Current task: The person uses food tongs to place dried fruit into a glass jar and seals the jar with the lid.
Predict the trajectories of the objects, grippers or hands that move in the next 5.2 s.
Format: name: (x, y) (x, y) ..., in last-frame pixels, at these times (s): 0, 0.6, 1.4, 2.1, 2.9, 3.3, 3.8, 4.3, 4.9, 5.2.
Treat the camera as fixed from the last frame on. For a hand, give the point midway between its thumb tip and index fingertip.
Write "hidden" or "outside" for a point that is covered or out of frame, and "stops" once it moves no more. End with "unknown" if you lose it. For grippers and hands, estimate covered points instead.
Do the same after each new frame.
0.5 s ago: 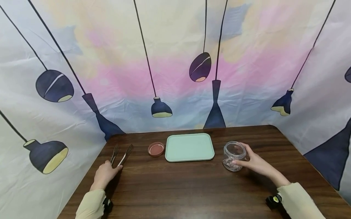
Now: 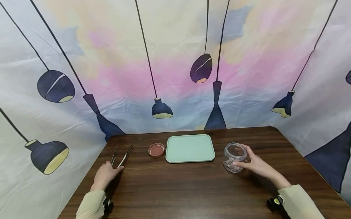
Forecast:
clear glass jar: (235, 158) (225, 161) (209, 166) stops
reddish-brown jar lid: (156, 150) (156, 150) (158, 149) (157, 150) (178, 154) (188, 157) (190, 158) (193, 153) (204, 149) (210, 151)
left hand: (111, 167) (129, 154) (151, 149) (152, 151) (174, 155) (184, 158) (187, 158) (192, 150) (203, 148) (210, 152)
right hand: (233, 153) (223, 157) (206, 161) (206, 161) (206, 160) stops

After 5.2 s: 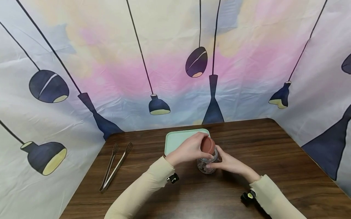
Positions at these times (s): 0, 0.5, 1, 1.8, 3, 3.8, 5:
clear glass jar: (207, 161) (207, 164) (207, 165) (207, 164) (205, 166) (204, 175) (201, 175)
reddish-brown jar lid: (207, 146) (210, 150) (209, 150) (207, 151) (205, 154) (204, 163) (200, 164)
left hand: (208, 147) (211, 151) (211, 150) (197, 152) (204, 155) (203, 164) (199, 165)
right hand: (206, 153) (205, 154) (205, 154) (205, 155) (200, 158) (202, 170) (195, 170)

